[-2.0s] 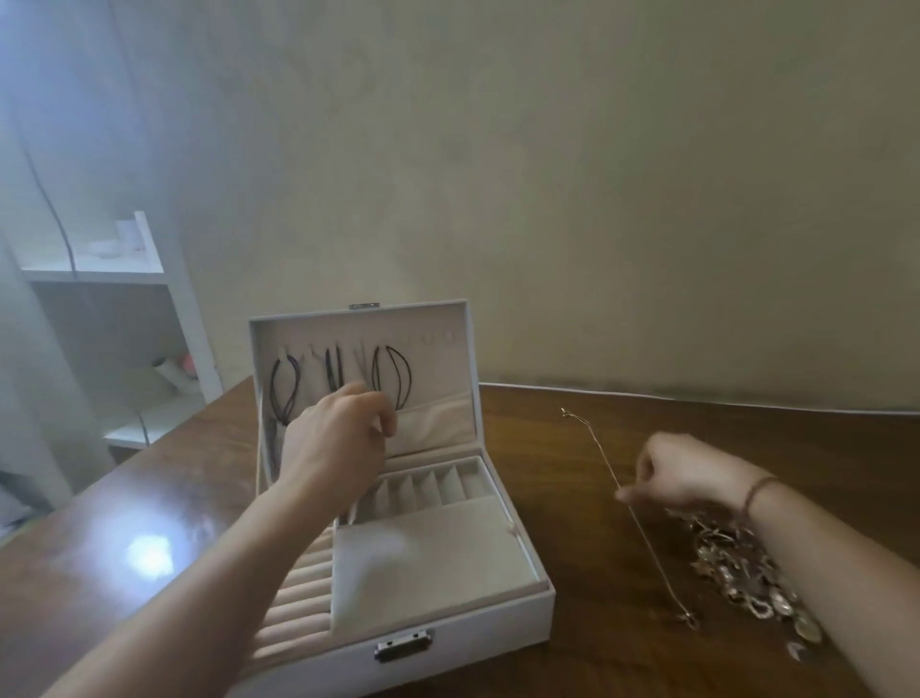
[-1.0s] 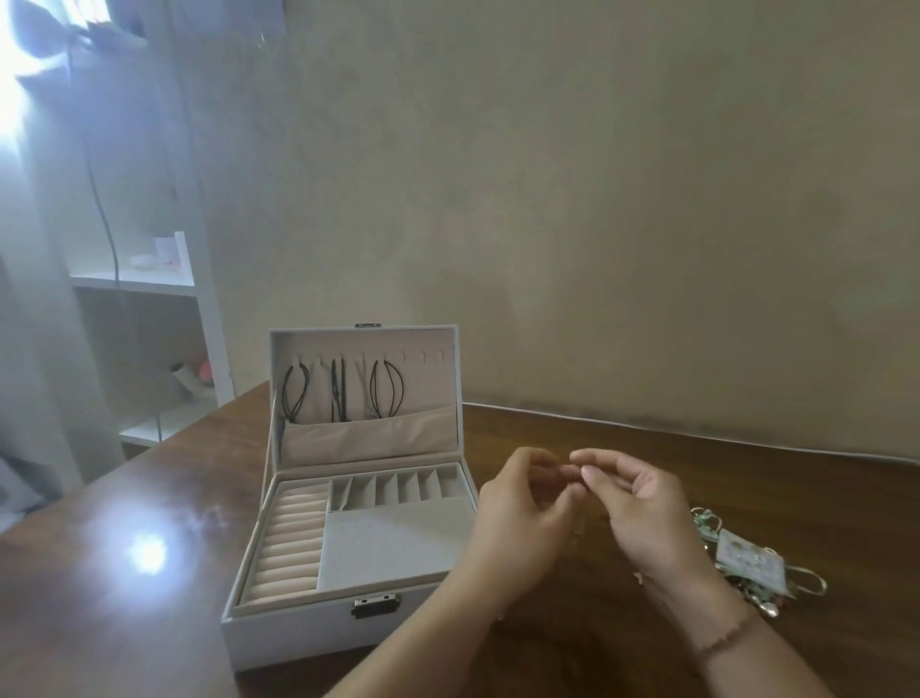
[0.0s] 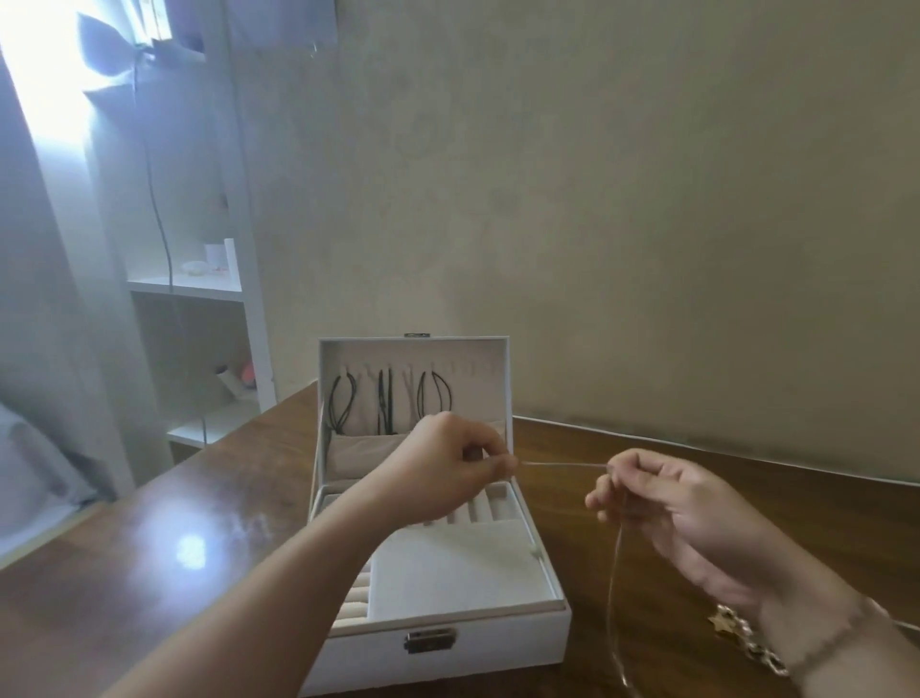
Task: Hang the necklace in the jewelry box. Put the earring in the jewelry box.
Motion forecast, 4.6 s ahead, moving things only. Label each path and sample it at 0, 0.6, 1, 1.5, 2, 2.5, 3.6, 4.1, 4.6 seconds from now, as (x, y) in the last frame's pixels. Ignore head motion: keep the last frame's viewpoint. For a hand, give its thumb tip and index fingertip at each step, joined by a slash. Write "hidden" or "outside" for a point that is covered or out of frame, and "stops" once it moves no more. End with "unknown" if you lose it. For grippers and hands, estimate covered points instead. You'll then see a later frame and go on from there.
thin gold chain necklace: (582, 465) (480, 370) (474, 392) (476, 403) (484, 409) (484, 411) (454, 385) (452, 398) (452, 398)
left hand: (519, 456)/(509, 475) (444, 344)/(425, 363) (435, 367)/(422, 381) (445, 387)/(460, 390) (452, 409)/(469, 391) (466, 410)/(466, 383) (460, 458)/(466, 453) (445, 455)/(452, 446) (316, 532)/(326, 518)
right hand: (613, 468)/(601, 490) (501, 373)/(507, 394) (494, 409)/(495, 426) (491, 421)/(491, 437) (502, 426)/(503, 444) (508, 425)/(511, 449) (470, 416)/(438, 416) (490, 437)/(454, 424) (525, 547)/(506, 541)

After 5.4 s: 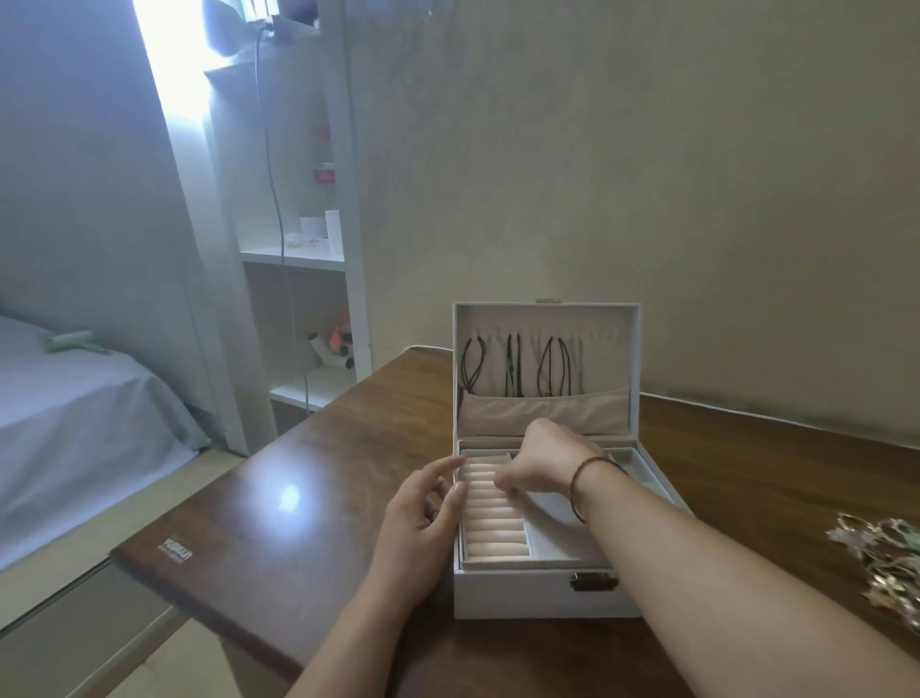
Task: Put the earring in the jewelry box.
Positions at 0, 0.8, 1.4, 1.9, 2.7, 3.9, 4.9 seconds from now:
white jewelry box tray: (558, 511) (659, 431) (747, 442) (749, 453) stops
left hand: (464, 481)/(467, 456) (463, 476)/(464, 467) (809, 579)/(782, 561) (880, 652)/(859, 627) (877, 581)/(877, 559) (896, 562)/(906, 588) (919, 570)/(917, 563)
right hand: (501, 488)/(515, 478) (596, 390)/(618, 406) (702, 421)/(725, 432) (753, 407)/(741, 403) (919, 496)/(908, 491) outside outside

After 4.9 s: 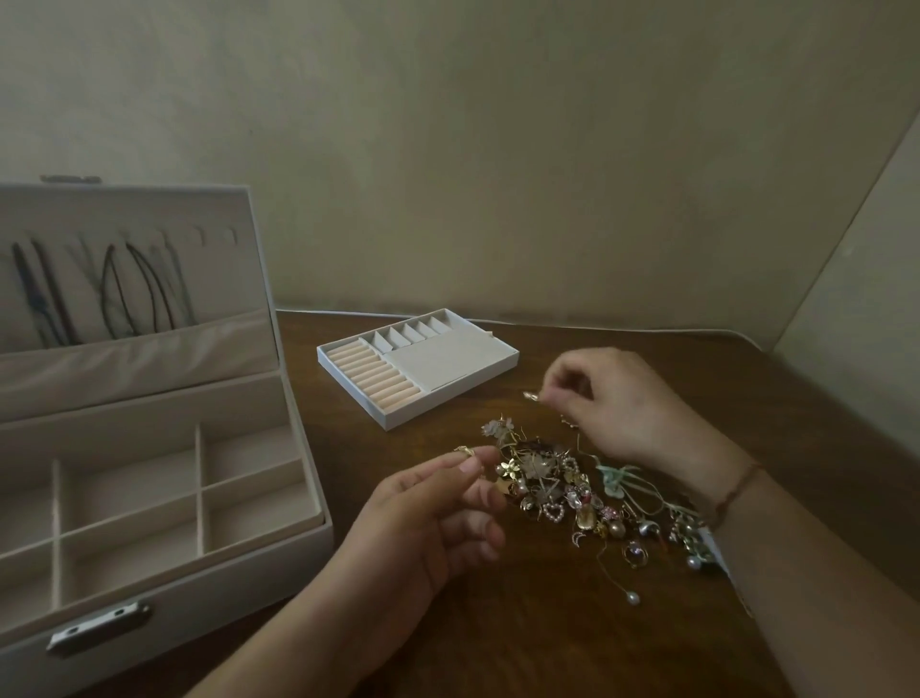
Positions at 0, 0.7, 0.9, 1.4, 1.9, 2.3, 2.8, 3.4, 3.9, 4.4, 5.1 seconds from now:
bunch of gold rings: (464, 453) (461, 449) (469, 453) (466, 441) (438, 424) (447, 437) (444, 441) (440, 443) (437, 440) stops
gold and orange flower earring: (510, 475) (510, 475) (510, 475) (510, 475) (510, 475) (510, 475) (510, 475) (501, 499) (499, 513) stops
left hand: (493, 465)/(509, 451) (419, 418)/(499, 442) (413, 417)/(495, 445) (389, 410)/(485, 434) (368, 408)/(448, 413) (400, 417)/(456, 421) (409, 425)/(475, 436) (412, 426)/(466, 439) (410, 427)/(464, 438) (410, 428)/(461, 441) (462, 453)/(476, 449)
right hand: (532, 395)/(537, 402) (567, 419)/(567, 412) (566, 421)/(566, 419) (477, 414)/(477, 425) (552, 436)/(535, 429) (587, 466)/(575, 467) (626, 527)/(590, 505) (561, 562)/(537, 547) (616, 441)/(612, 438) (664, 482)/(641, 455) (640, 483)/(629, 471)

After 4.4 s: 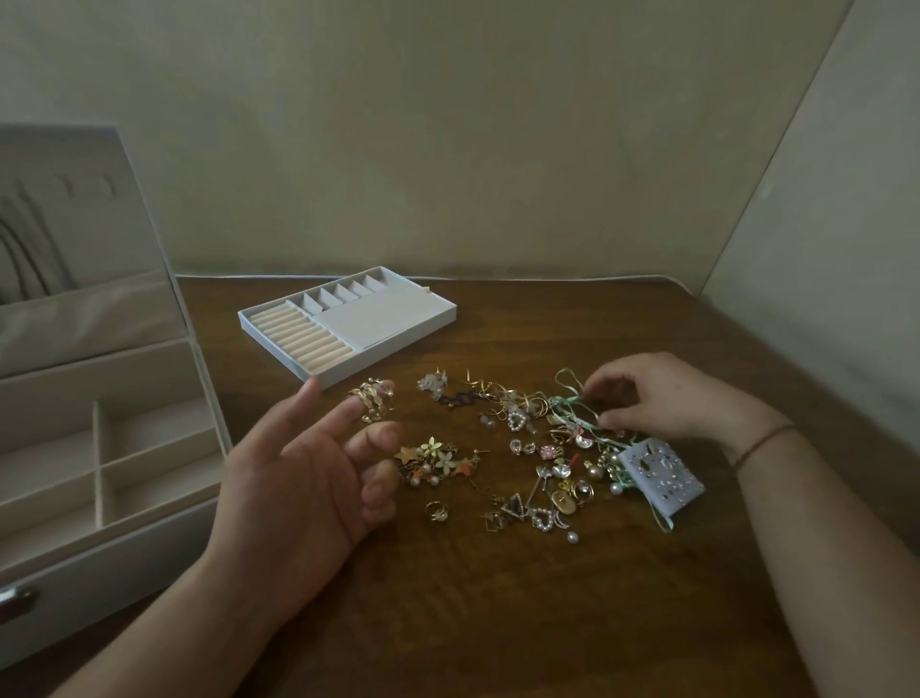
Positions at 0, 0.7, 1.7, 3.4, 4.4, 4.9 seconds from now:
bunch of gold rings: (371, 399) (365, 401) (442, 432) (149, 438) stops
white flower earring: hidden hidden hidden hidden (490, 442) (457, 468)
left hand: (322, 381)/(382, 392) (372, 400)/(397, 397) (348, 364)/(484, 434) unknown
right hand: (594, 418)/(573, 395) (570, 421)/(560, 410) (441, 480)/(406, 357) unknown

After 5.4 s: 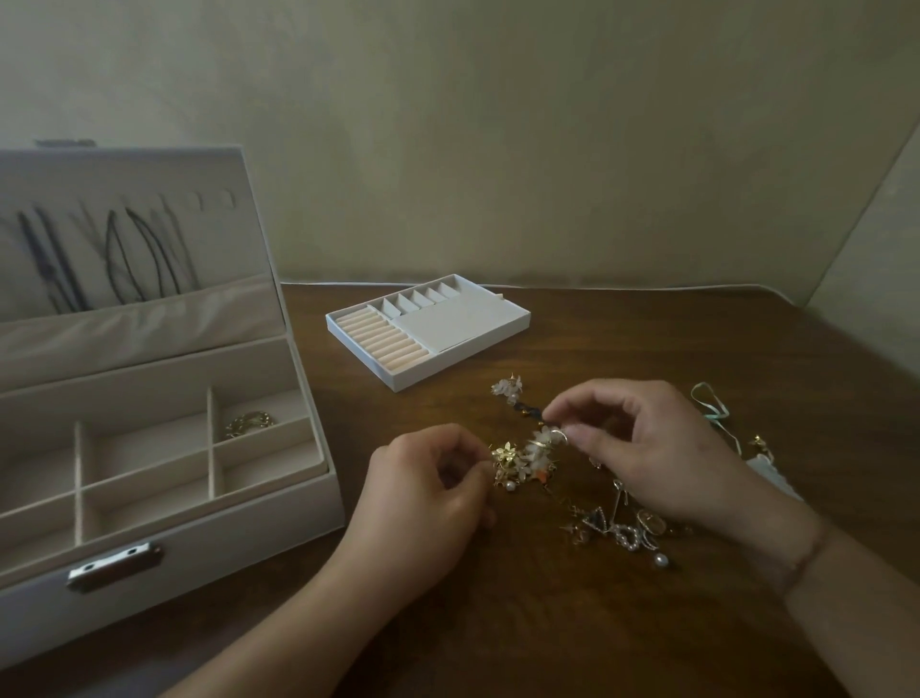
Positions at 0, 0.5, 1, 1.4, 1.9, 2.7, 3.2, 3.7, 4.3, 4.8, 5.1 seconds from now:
gold hoop earring: (492, 463) (510, 481) (510, 483) (517, 518) (461, 495) (503, 467) (509, 454) (486, 468) (481, 476) (498, 463) (509, 451)
white flower earring: (543, 446) (558, 452) (543, 487) (535, 469) (542, 461) (522, 451) (531, 429) (527, 449) (530, 463) (529, 510) (545, 490)
left hand: (493, 460)/(503, 464) (501, 474)/(518, 478) (504, 478)/(520, 472) (498, 467)/(510, 467) (477, 430)/(498, 432) (506, 456)/(516, 473) (505, 457)/(512, 473) (514, 469)/(523, 470) (515, 472)/(524, 471) (515, 471)/(523, 474) (499, 448)/(513, 465)
right hand: (559, 432)/(539, 423) (553, 432)/(541, 409) (546, 471)/(523, 450) (538, 464)/(524, 432) (549, 442)/(541, 424) (523, 460)/(518, 390) (543, 429)/(530, 425) (541, 441)/(519, 453) (533, 465)/(523, 433) (551, 441)/(540, 425) (536, 465)/(515, 423)

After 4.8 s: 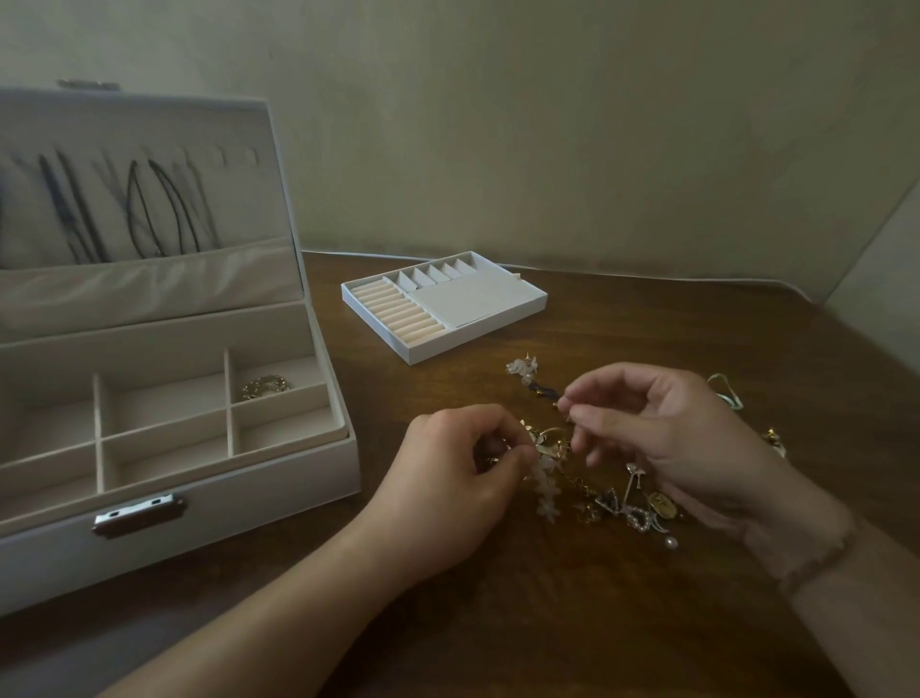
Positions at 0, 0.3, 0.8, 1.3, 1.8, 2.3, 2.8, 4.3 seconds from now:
gold hoop earring: (517, 439) (530, 428) (506, 428) (517, 421) (499, 433) (498, 427) (509, 418) hidden
gold and orange flower earring: (548, 448) (536, 447) (537, 444) (534, 436) (535, 446) (542, 447) (538, 447) (520, 442)
white flower earring: (546, 486) (565, 467) (550, 434) (560, 420) (578, 425) (551, 420) (549, 432) (539, 516)
left hand: (534, 448)/(542, 452) (519, 424)/(533, 442) (525, 431)/(534, 426) (528, 434)/(527, 424) (524, 443)/(532, 433) (527, 435)/(520, 429) (523, 420)/(515, 420) unknown
right hand: (572, 421)/(561, 404) (559, 442)/(538, 401) (565, 435)/(536, 385) (566, 421)/(545, 390) (583, 409)/(572, 396) (556, 425)/(558, 404) (560, 416)/(554, 392) unknown

